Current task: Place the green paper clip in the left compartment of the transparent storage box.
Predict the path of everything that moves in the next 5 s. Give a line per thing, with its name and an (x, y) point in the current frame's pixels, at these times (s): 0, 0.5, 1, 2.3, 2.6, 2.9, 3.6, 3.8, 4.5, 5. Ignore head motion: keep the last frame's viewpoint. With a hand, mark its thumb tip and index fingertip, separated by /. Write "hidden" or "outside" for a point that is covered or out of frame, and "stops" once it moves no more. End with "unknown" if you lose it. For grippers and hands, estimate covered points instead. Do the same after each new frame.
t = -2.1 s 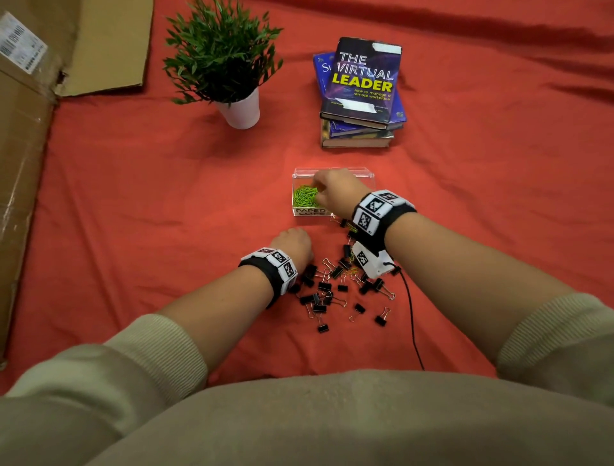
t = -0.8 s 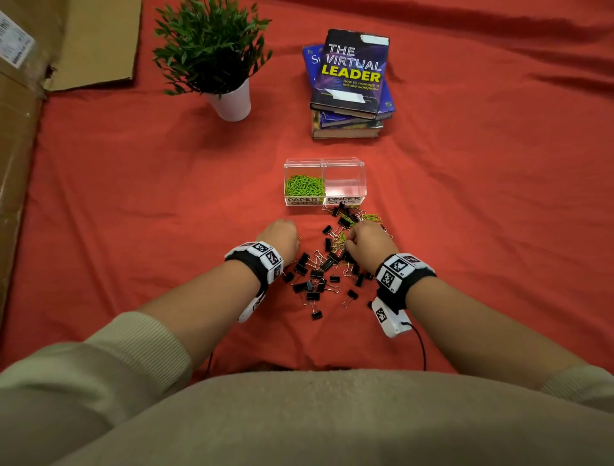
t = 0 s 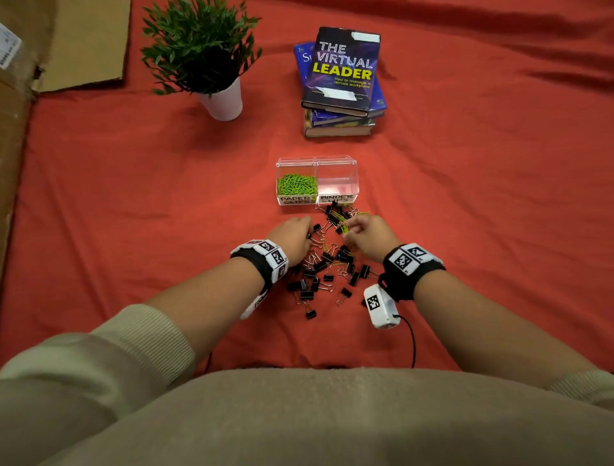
bunch of green paper clips: (343, 226) hidden hidden hidden hidden (375, 249) hidden hidden hidden hidden
left hand: (309, 240)/(309, 231) (324, 244)/(327, 237) (313, 237)/(309, 237) (310, 255)/(307, 246) (311, 257)/(308, 244) (309, 253)/(309, 242) (303, 215)/(310, 220) (311, 218)/(326, 221) (356, 234)/(348, 222) (335, 231)/(339, 225)
right hand: (344, 235)/(342, 228) (348, 225)/(349, 239) (345, 253)/(349, 250) (343, 269)/(346, 264) (343, 267)/(347, 270) (372, 240)/(365, 239) (354, 259)/(356, 262) (362, 245)/(362, 247) (374, 232)/(376, 229) (364, 218)/(363, 207)

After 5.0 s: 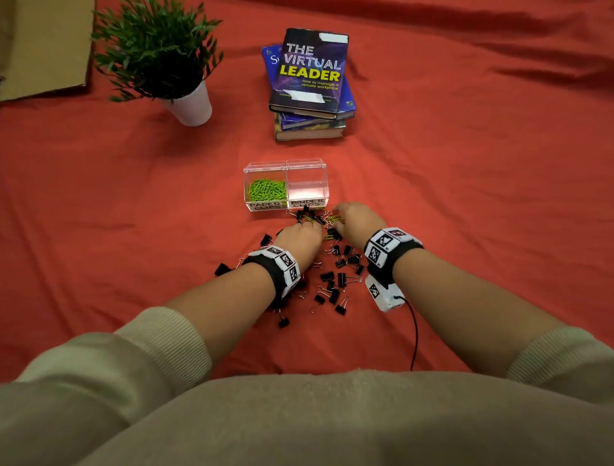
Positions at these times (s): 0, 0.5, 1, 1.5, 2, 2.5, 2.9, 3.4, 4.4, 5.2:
bunch of green paper clips: hidden (328, 236) (328, 215) (304, 220) (300, 218) (322, 233) hidden hidden (339, 242) (333, 243)
left hand: (307, 236)/(312, 230) (294, 204)/(292, 211) (269, 190)/(274, 183) (289, 216)/(280, 214) (274, 228)/(271, 222) (252, 242)/(256, 235) (277, 252)/(266, 245) (269, 255)/(263, 261) (276, 234)/(277, 228) (287, 236)/(289, 236)
right hand: (336, 222)/(336, 211) (328, 238)/(332, 243) (311, 206)/(311, 207) (291, 215)/(291, 211) (288, 213)/(284, 205) (311, 222)/(308, 224) (318, 244)/(326, 244) (322, 251)/(326, 250) (325, 234)/(325, 237) (308, 253)/(311, 254)

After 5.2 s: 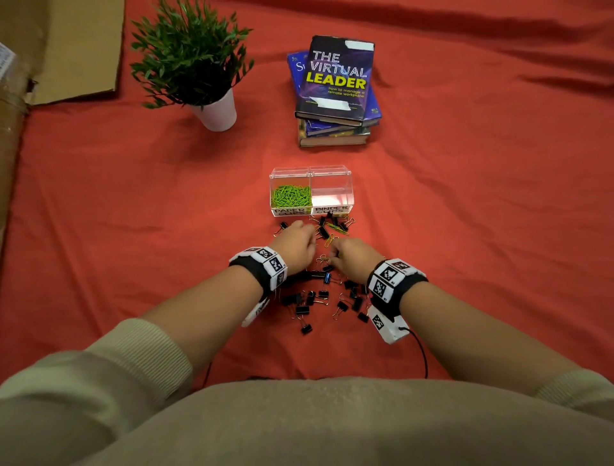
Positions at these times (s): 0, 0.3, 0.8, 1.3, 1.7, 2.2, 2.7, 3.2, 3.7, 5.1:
bunch of green paper clips: (358, 251) (356, 251) (365, 248) (373, 246) (379, 243) hidden hidden hidden hidden (309, 175)
left hand: (311, 243)/(312, 242) (300, 232)/(309, 228) (307, 233)/(305, 222) (309, 232)/(306, 236) (322, 227)/(339, 223) (329, 238)/(338, 233) (325, 241)/(325, 233) (324, 227)/(317, 238) (332, 233)/(326, 241) (315, 230)/(314, 230)
right hand: (331, 260)/(334, 260) (343, 243)/(341, 242) (339, 229)/(333, 225) (343, 242)/(346, 247) (367, 231)/(360, 226) (358, 223)/(347, 222) (355, 224)/(347, 219) (359, 231)/(346, 216) (349, 230)/(353, 232) (308, 172)/(312, 182)

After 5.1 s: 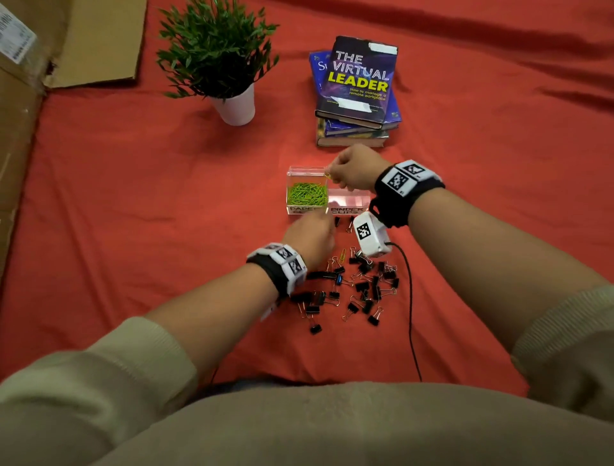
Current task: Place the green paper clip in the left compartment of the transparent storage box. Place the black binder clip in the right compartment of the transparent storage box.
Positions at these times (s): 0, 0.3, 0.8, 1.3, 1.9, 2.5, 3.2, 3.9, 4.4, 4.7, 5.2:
bunch of green paper clips: (328, 175) (294, 186) hidden hidden hidden hidden hidden hidden hidden hidden hidden
black binder clip: hidden hidden hidden (355, 260) (358, 206) (352, 198) stops
left hand: (330, 231)/(329, 230) (341, 248)/(339, 247) (336, 243)/(332, 240) (315, 204)/(318, 200) (325, 246)/(326, 233) (331, 265)/(337, 259) (332, 269)/(335, 263) (347, 191)/(348, 185) (354, 197)/(357, 193) (349, 214)/(353, 212) (323, 238)/(332, 231)
right hand: (327, 171)/(331, 181) (308, 180)/(298, 184) (353, 193)/(343, 198) (355, 266)/(349, 250) (355, 214)/(354, 209) (353, 254)/(346, 247) (363, 264)/(362, 257) (358, 218)/(354, 216) (365, 246)/(367, 242) (375, 250)/(370, 241) (360, 263)/(358, 257)

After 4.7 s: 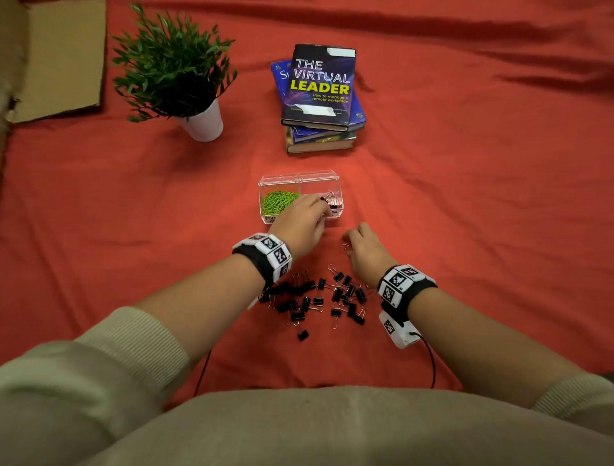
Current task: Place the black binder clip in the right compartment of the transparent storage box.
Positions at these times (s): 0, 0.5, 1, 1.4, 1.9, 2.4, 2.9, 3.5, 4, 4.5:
black binder clip: (275, 234) (275, 234) (280, 237) (284, 239) (289, 243) (324, 192) hidden hidden hidden hidden
black binder clip: hidden hidden hidden hidden hidden hidden (359, 275) (353, 269) (332, 239) (332, 239)
left hand: (322, 218)/(327, 215) (300, 244)/(309, 236) (294, 239)/(289, 228) (278, 237)/(270, 233) (289, 243)/(284, 236) (325, 196)/(319, 190) (323, 290)/(327, 276) (331, 280)/(335, 261) (324, 281)/(318, 273) (314, 229)/(314, 224)
right hand: (353, 250)/(348, 241) (340, 265)/(338, 258) (333, 267)/(332, 261) (323, 196)/(319, 192) (329, 193)/(327, 192) (366, 291)/(350, 265) (360, 286)/(356, 273) (364, 275)/(358, 267) (354, 236)/(357, 227) (325, 198)/(324, 192)

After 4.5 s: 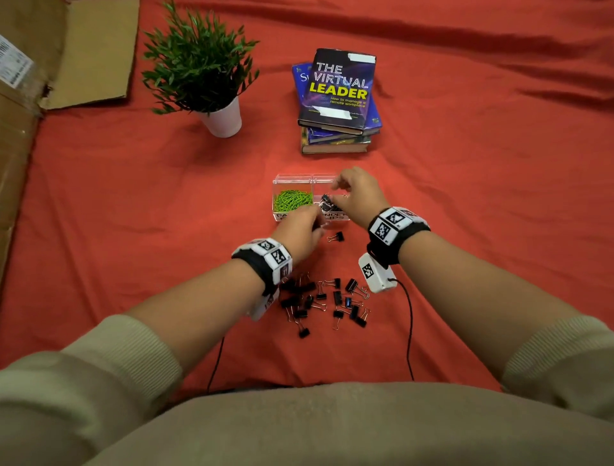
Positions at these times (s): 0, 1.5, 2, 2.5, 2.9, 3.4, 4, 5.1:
black binder clip: (351, 285) (352, 274) (327, 202) hidden hidden hidden hidden hidden
black binder clip: hidden hidden (294, 262) (288, 261) (306, 266) (336, 189) hidden hidden
black binder clip: hidden hidden (269, 259) (273, 258) (274, 259) (273, 261) (326, 192) hidden
left hand: (323, 229)/(323, 224) (306, 259)/(306, 249) (266, 266)/(268, 253) (268, 268)/(272, 255) (269, 269)/(275, 256) (271, 268)/(273, 258) (329, 198)/(328, 191) (330, 293)/(330, 279)
right hand: (335, 199)/(335, 193) (352, 282)/(349, 274) (326, 205)/(323, 194) (293, 272)/(287, 256) (303, 274)/(302, 269) (329, 193)/(331, 190) (369, 285)/(361, 277) (354, 321)/(353, 295)

